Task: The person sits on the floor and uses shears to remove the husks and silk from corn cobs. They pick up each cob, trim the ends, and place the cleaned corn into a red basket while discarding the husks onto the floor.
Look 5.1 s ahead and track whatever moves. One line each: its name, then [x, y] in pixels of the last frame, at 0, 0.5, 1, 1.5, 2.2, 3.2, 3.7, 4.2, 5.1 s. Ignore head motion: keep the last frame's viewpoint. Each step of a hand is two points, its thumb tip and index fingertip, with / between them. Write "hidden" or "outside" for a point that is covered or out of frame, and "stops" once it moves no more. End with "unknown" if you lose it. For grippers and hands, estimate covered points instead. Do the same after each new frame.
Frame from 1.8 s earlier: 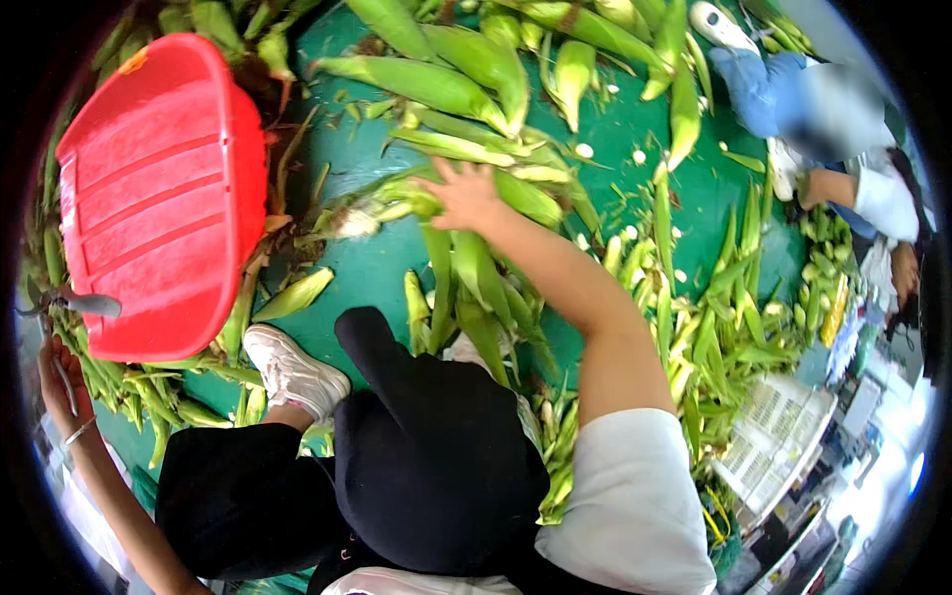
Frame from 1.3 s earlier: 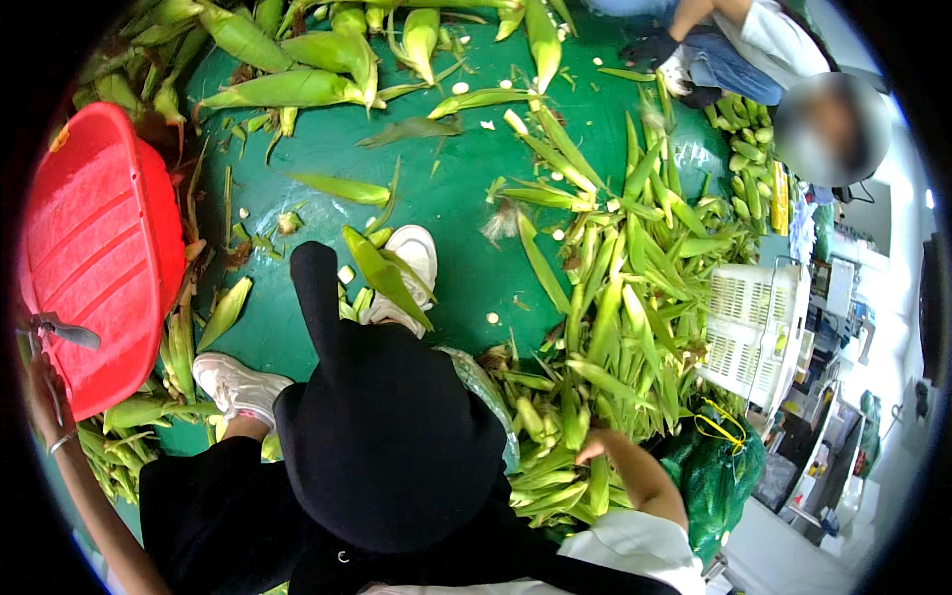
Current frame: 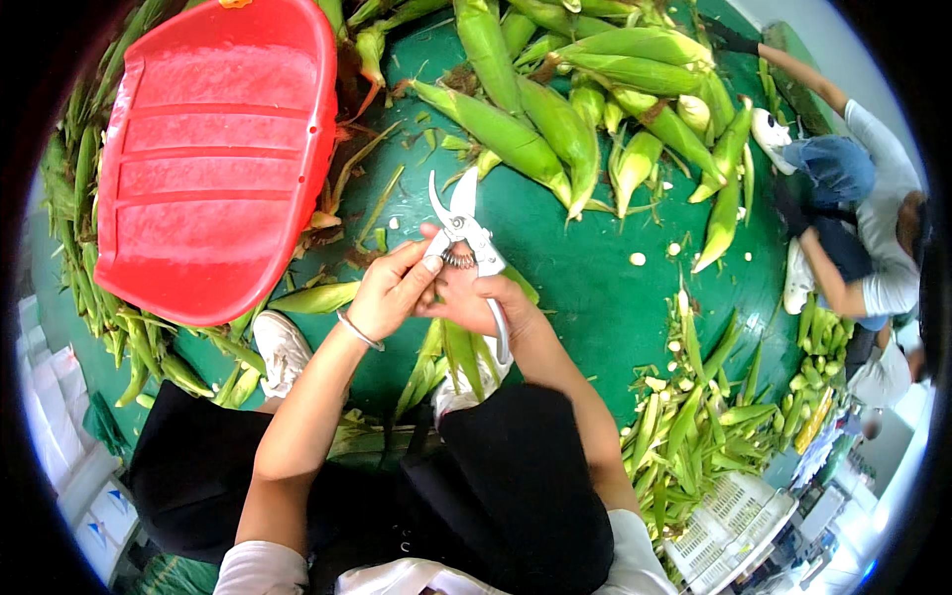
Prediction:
pruning shears with red grip: [464, 235] [526, 259] [478, 276] [415, 313] [446, 299] [566, 198] [550, 275] [452, 296] [531, 272]
green corn cob: [498, 134] [495, 144] [410, 219] [346, 293] [389, 252] [199, 221] hidden hidden hidden
green corn cob: [562, 134] [562, 134] [562, 134] [562, 134] [562, 134] [562, 134] [489, 213] [359, 216] [416, 248]
left hand: [440, 266]/[449, 259] [438, 137]/[443, 93] [333, 253]/[318, 208] [261, 340]/[245, 295] [287, 171]/[352, 168] [210, 174]/[223, 184] [445, 184]/[454, 189] [345, 213]/[327, 189] [365, 231]/[372, 172]
right hand: [488, 287]/[438, 237] [518, 290]/[503, 258] [472, 293]/[464, 266] [404, 315]/[398, 307] [419, 341]/[421, 280] [544, 209]/[581, 192] [534, 275]/[528, 252] [442, 315]/[437, 281] [532, 247]/[513, 245]

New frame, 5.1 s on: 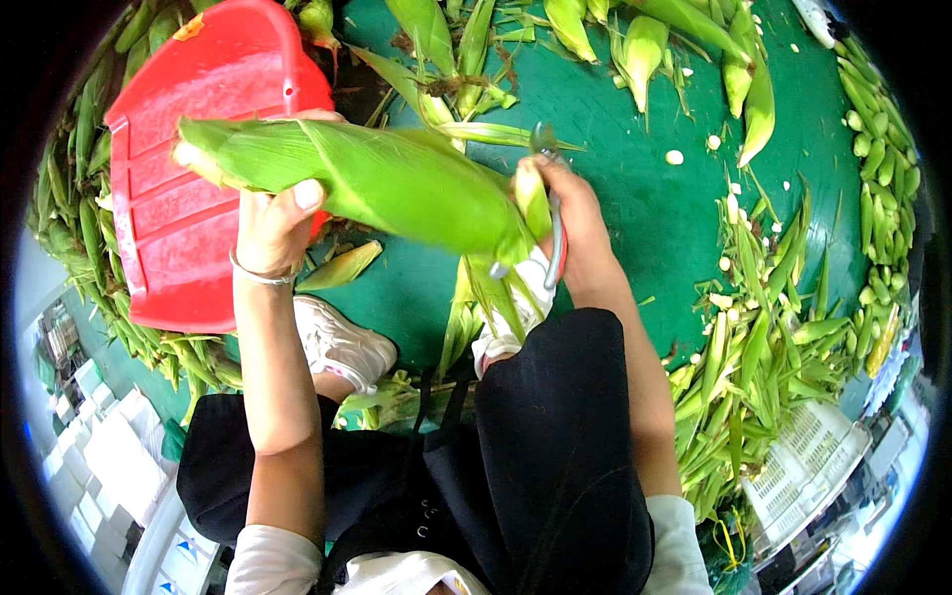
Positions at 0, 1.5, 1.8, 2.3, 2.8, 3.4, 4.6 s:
pruning shears with red grip: [547, 186] [526, 230] [506, 211] [494, 226] [493, 256] [581, 231] outside
green corn cob: [379, 181] [361, 128] [379, 145] [412, 232] [393, 248] [328, 306] [259, 155]
left hand: [308, 180]/[319, 120] [260, 115]/[289, 102] [276, 130]/[304, 122] [464, 212]/[460, 192] [440, 253]/[445, 238] [377, 307]/[368, 301] [539, 82]/[591, 8]
right hand: [540, 156]/[520, 160] [500, 257]/[517, 221] [481, 229]/[494, 199] [509, 259]/[502, 190] [503, 297]/[478, 241] [556, 273]/[563, 221] outside

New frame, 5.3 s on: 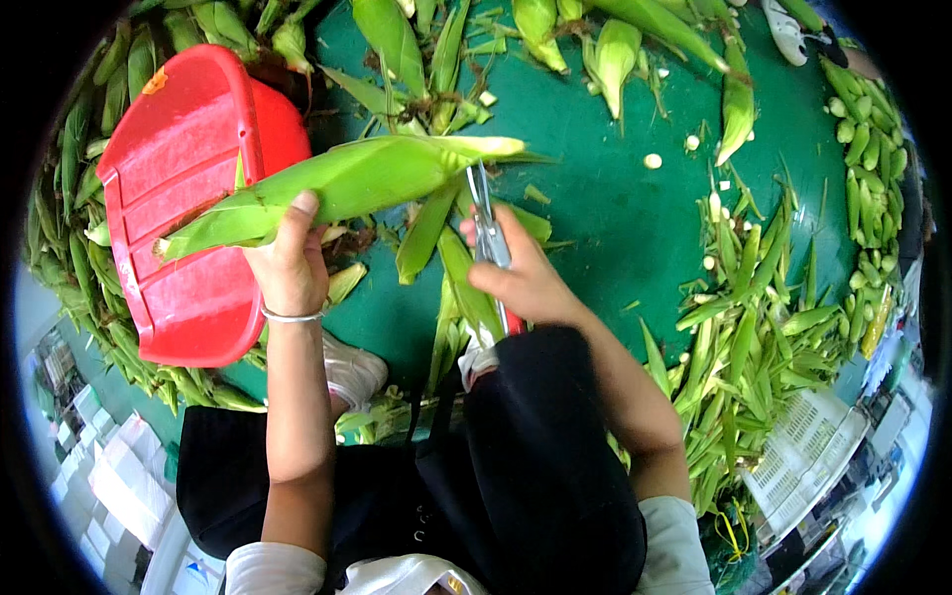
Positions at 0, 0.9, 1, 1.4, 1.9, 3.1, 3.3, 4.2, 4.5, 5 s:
pruning shears with red grip: [488, 231] [476, 253] [471, 249] [522, 255] [482, 223] [505, 243] [513, 238] [551, 239] [607, 92] [612, 297]
green corn cob: [342, 181] [404, 227] [401, 228] [201, 284] [224, 221] stops
green corn cob: [390, 42] [390, 42] [390, 42] [390, 42] [375, 20] [411, 232] [440, 184] [271, 262] [176, 204] [174, 130]
green corn cob: [616, 57] [616, 57] [616, 57] [616, 57] [616, 57] [616, 57] [616, 57] [616, 57] [624, 47] [535, 160]
left hand: [301, 199]/[289, 179] [432, 222]/[410, 213] [435, 235]/[408, 221] [236, 237]/[241, 253] [408, 38]/[376, 55] [309, 202]/[318, 135] [344, 143]/[348, 125] [256, 217]/[308, 220] [171, 202]/[192, 160] [450, 158]/[482, 138]
right hand: [475, 271]/[472, 221] [481, 271]/[477, 217] [478, 272]/[470, 230] [502, 299]/[496, 254] [475, 256]/[484, 206] [492, 293]/[473, 233] [479, 281]/[473, 223] [534, 262]/[542, 220] [593, 108]/[620, 98] [624, 258]/[581, 234]

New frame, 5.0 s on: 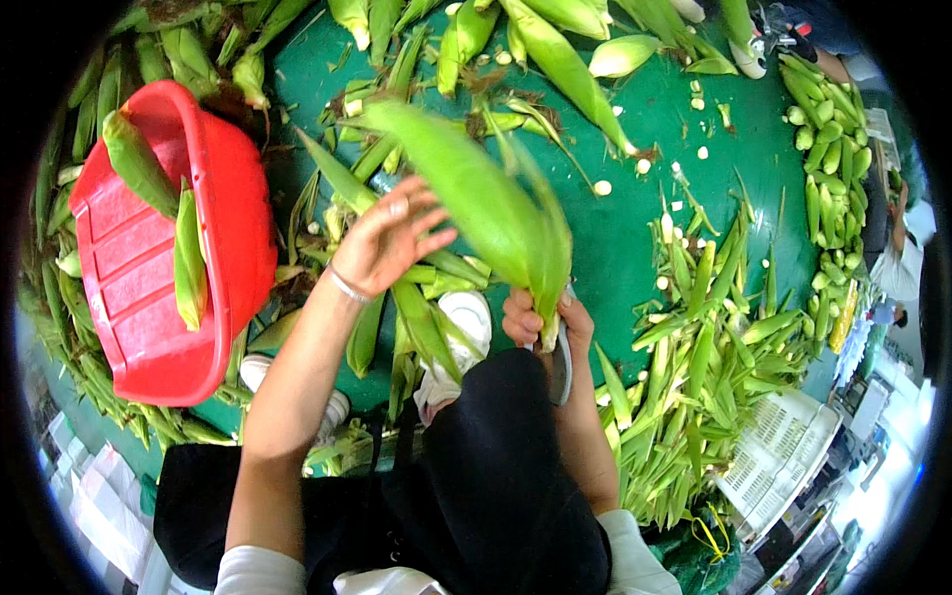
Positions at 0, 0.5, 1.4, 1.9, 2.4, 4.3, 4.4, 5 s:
pruning shears with red grip: [559, 330] [444, 271] [423, 303] [430, 311] [546, 205] [425, 314] [438, 306] [507, 281]
green corn cob: [479, 201] [324, 214] [354, 286] [329, 332] [117, 353] [168, 223] stops
green corn cob: [561, 62] [561, 62] [561, 62] [561, 62] [561, 62] [376, 195] [389, 201] [404, 319]
left hand: [396, 204]/[429, 179] [262, 218]/[260, 217] [365, 259]/[374, 267] [366, 312]/[370, 314] [133, 305]/[132, 323] [321, 180]/[353, 168] [348, 170]/[368, 167] [411, 352]/[446, 331]
right hand: [570, 291]/[528, 270] [425, 294]/[439, 241] [433, 324]/[418, 270] [429, 350]/[419, 303] [528, 222]/[551, 193] [416, 332]/[415, 297] [420, 335]/[419, 298] [486, 297]/[492, 276]

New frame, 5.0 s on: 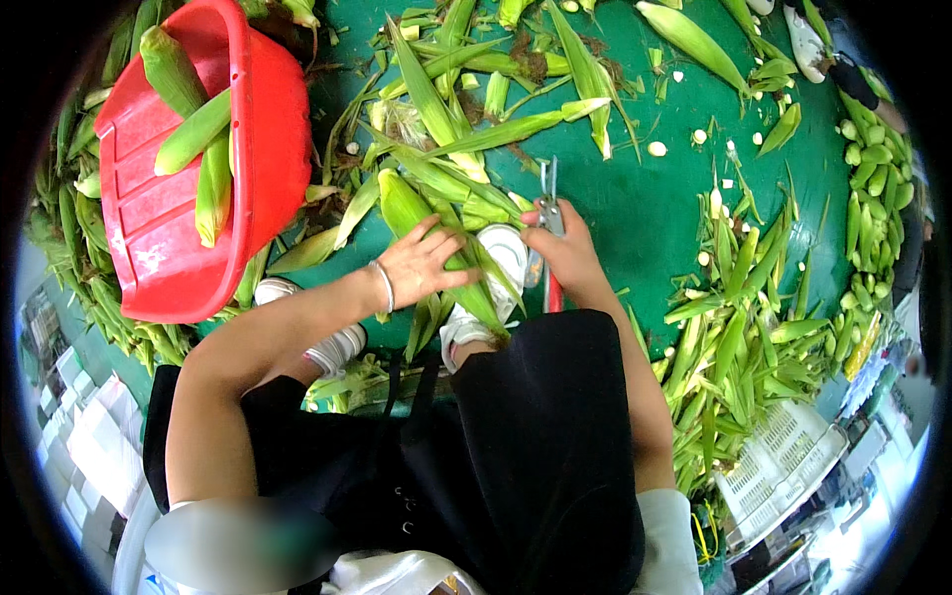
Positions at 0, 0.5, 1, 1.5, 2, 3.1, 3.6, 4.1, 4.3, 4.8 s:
pruning shears with red grip: [550, 220] [527, 213] [491, 231] [588, 130] [509, 96] [507, 191] [468, 202] [479, 217] [445, 206] [533, 210]
green corn cob: [434, 250] [425, 179] [399, 241] [175, 204] [158, 182] stops
green corn cob: outside outside outside outside [489, 11] [327, 184] [349, 140] [328, 167] [390, 163] [216, 255]
left hand: [438, 285]/[479, 266] [453, 188]/[441, 152] [391, 151]/[439, 178] [176, 185]/[207, 157] [383, 54]/[384, 50] [217, 181]/[248, 135] [240, 138]/[263, 129] [285, 128]/[322, 125] [400, 192]/[372, 145] [208, 236]/[244, 228]
right hand: [528, 234]/[535, 213] [517, 240]/[514, 172] [486, 259]/[492, 191] [555, 142]/[579, 121] [476, 108]/[504, 83] [492, 195]/[483, 174] [450, 219]/[478, 152] [469, 249]/[474, 181] [453, 227]/[451, 162] [516, 235]/[530, 185]

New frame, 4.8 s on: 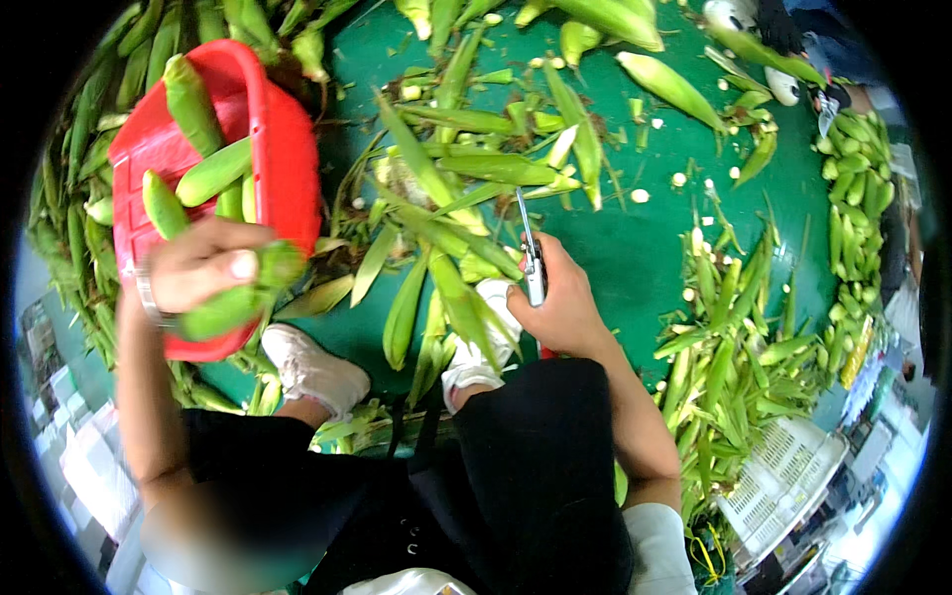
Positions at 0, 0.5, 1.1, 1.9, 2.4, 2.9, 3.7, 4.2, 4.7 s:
pruning shears with red grip: [533, 265] [493, 207] [582, 205] [497, 245] [474, 269] [467, 284] [463, 299] [446, 281] [449, 274]
green corn cob: [238, 295] [194, 152] stops
green corn cob: [613, 19] outside [579, 26] [352, 258] [374, 241] [374, 291] [358, 319] [352, 318] [362, 317]
left hand: [253, 279]/[274, 273] [509, 10]/outside [479, 68]/[471, 33] [259, 228]/[296, 248] [277, 141]/[370, 149] [433, 267]/[420, 248] [418, 266]/[420, 288] [396, 201]/[416, 262] [373, 175]/[430, 238]
right hand: [518, 288]/[530, 242] [474, 231]/[492, 206] [559, 217]/[562, 192] [472, 248]/[475, 226] [437, 308]/[455, 264] [467, 308]/[464, 264] [455, 365]/[428, 306] [464, 320]/[464, 268] [467, 305]/[464, 224]

